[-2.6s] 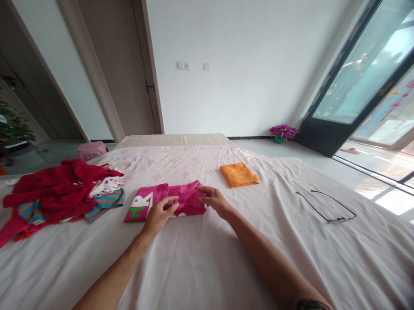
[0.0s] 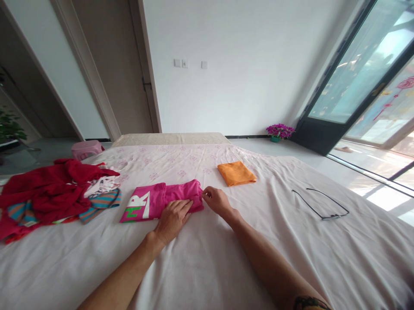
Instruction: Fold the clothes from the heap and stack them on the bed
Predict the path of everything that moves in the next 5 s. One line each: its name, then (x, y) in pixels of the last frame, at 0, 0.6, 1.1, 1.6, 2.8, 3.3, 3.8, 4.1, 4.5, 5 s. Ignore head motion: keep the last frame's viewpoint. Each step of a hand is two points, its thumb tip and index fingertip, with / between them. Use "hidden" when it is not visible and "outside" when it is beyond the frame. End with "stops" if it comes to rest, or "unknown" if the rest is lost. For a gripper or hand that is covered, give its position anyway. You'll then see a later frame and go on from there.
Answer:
pink printed T-shirt: (163, 199) (164, 199) (163, 200) (174, 194) (189, 194) (183, 198) stops
left hand: (190, 213)/(195, 202) (155, 194)/(159, 190) (139, 202)/(137, 198) (162, 187)/(161, 176) (188, 213)/(195, 199) (180, 195)/(181, 186) (172, 196)/(176, 188) (159, 210)/(162, 203) (160, 211)/(165, 204) (177, 211)/(178, 209)
right hand: (204, 196)/(203, 197) (188, 212)/(184, 200) (182, 222)/(176, 206) (183, 222)/(177, 207) (202, 198)/(200, 186) (187, 190)/(187, 177) (186, 193)/(189, 182) (182, 202)/(180, 189) (179, 210)/(178, 207) (189, 191)/(184, 186)

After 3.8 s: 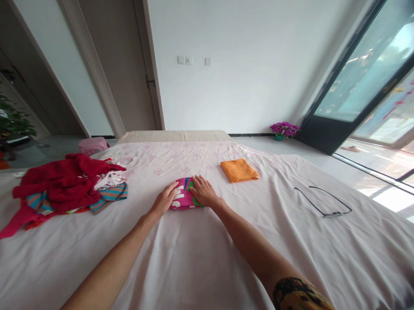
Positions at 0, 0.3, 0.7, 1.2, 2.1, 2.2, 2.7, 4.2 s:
pink printed T-shirt: (185, 194) (184, 193) (186, 190) (186, 192) (192, 192) (193, 192) (191, 191) (239, 166)
left hand: (176, 190)/(180, 183) (165, 203)/(168, 196) (165, 204)/(170, 198) (181, 204)/(183, 202) (190, 195)/(189, 184) (189, 195)/(188, 184) (182, 191)/(180, 181) (177, 191)/(176, 183)
right hand: (190, 188)/(193, 177) (186, 195)/(185, 184) (183, 203)/(182, 201) (194, 186)/(189, 181) (199, 186)/(203, 177) (201, 187)/(205, 181) (194, 189)/(195, 191) (244, 161)/(245, 162)

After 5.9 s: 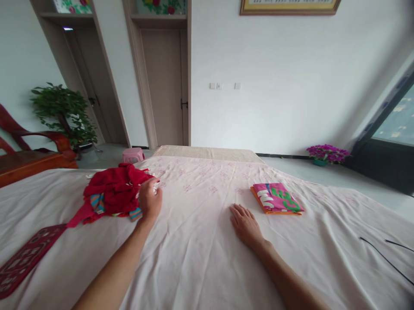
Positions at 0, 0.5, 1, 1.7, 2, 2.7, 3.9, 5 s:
red T-shirt with white lettering: (118, 188) (119, 188) (175, 200) (197, 218) (196, 214) (195, 216) (208, 223) (208, 198)
left hand: (159, 188)/(160, 180) (112, 186)/(104, 186) (211, 216)/(212, 210) (173, 215)/(172, 214) (152, 208)/(156, 203) (163, 213)/(163, 200) (165, 187)/(165, 185) (177, 204)/(176, 200)
right hand: (234, 218)/(231, 209) (234, 218)/(231, 209) (239, 213)/(234, 210) (223, 236)/(218, 221) (251, 214)/(247, 209) (240, 224)/(234, 218) (265, 205)/(260, 205) (252, 212)/(250, 213)

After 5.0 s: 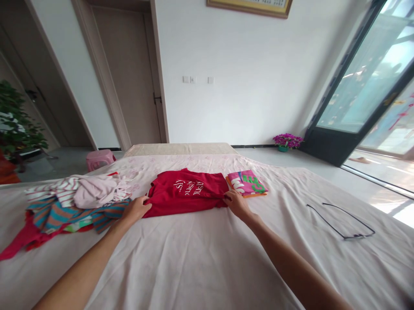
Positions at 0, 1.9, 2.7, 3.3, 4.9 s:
red T-shirt with white lettering: (186, 192) (164, 139) (181, 206) (182, 211) (179, 195)
left hand: (151, 204)/(151, 200) (106, 119)/(103, 116) (113, 248)/(127, 239) (165, 209)/(165, 198) (134, 216)/(130, 204)
right hand: (225, 199)/(224, 199) (239, 130)/(235, 127) (246, 226)/(239, 226) (201, 210)/(198, 196) (226, 200)/(226, 189)

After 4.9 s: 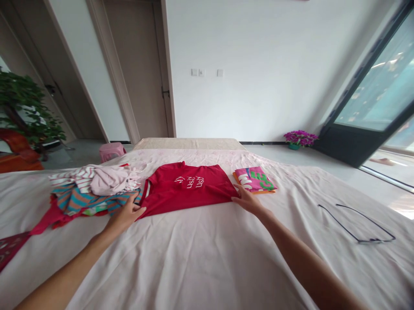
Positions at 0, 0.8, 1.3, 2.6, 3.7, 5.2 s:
red T-shirt with white lettering: (186, 188) (189, 203) (190, 200) (189, 201) (193, 201) (193, 207)
left hand: (145, 205)/(141, 194) (154, 199)/(153, 197) (158, 188)/(158, 185) (170, 230)/(174, 211) (177, 205)/(178, 193) (174, 217)/(173, 202)
right hand: (233, 195)/(233, 185) (237, 198)/(237, 192) (238, 198)/(237, 196) (213, 212)/(209, 198) (220, 207)/(219, 194) (225, 199)/(221, 192)

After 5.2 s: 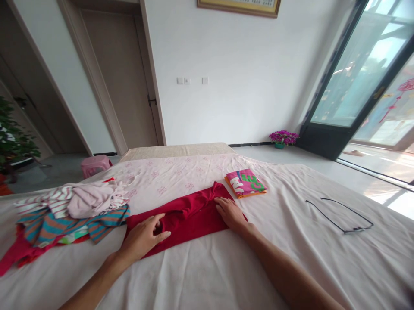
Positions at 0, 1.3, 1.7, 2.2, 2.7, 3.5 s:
red T-shirt with white lettering: (186, 219) (180, 225) (176, 227) (177, 226) (175, 222) (176, 225)
left hand: (166, 232)/(165, 216) (132, 248)/(148, 237) (139, 236)/(145, 230) (140, 238)/(155, 228) (132, 208)/(138, 206) (128, 218)/(135, 215)
right hand: (218, 206)/(214, 199) (207, 221)/(199, 220) (191, 214)/(185, 214) (193, 205)/(185, 204) (195, 202)/(185, 202) (197, 215)/(188, 219)

